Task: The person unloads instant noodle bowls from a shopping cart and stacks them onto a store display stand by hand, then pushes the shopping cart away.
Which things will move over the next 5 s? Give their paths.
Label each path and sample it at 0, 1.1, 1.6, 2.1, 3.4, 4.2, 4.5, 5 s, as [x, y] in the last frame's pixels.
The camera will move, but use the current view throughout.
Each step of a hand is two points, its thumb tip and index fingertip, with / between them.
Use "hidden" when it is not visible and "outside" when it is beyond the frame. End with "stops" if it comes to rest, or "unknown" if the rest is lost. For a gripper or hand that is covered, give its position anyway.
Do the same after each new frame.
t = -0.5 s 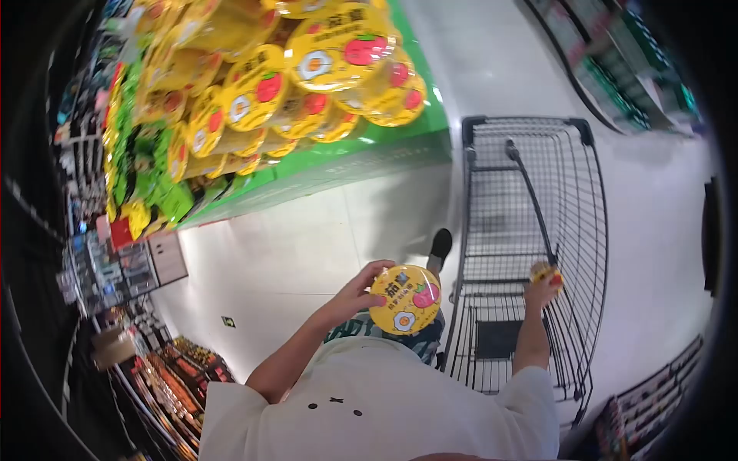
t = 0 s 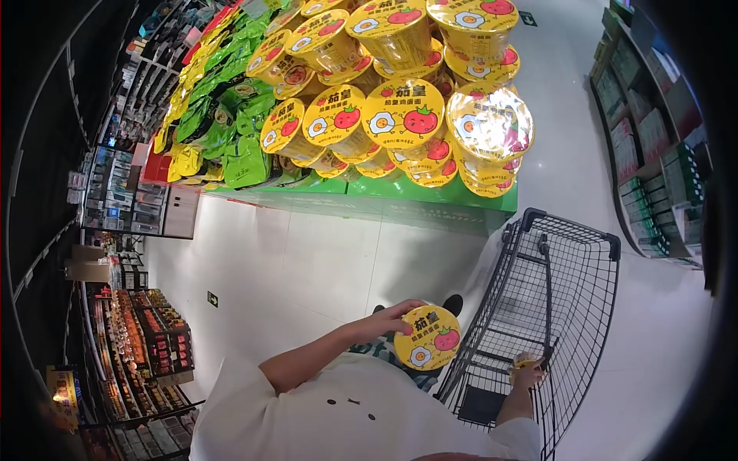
yellow instant noodle bowl: [427, 338] [278, 99] [253, 101] [262, 98] [260, 104] stops
yellow instant noodle bowl: [528, 364] [488, 302] [286, 87] [311, 82] [305, 88] stops
gray wire shopping cart: [536, 323] [536, 323] [536, 323] [536, 323] [536, 323] [525, 356] [519, 365] [526, 365]
left hand: [410, 333]/[425, 307] [234, 96]/[255, 97] [228, 108]/[224, 86] [245, 127]/[235, 94] [238, 136]/[236, 93] [308, 237]/[304, 235] [317, 283]/[319, 279] [350, 419]/[362, 411]
right hand: [511, 373]/[543, 361] [470, 314]/[527, 308] [238, 109]/[257, 51] [269, 124]/[286, 69] [264, 122]/[282, 87] [398, 432]/[414, 435] [387, 453]/[411, 452] [391, 445]/[410, 446]

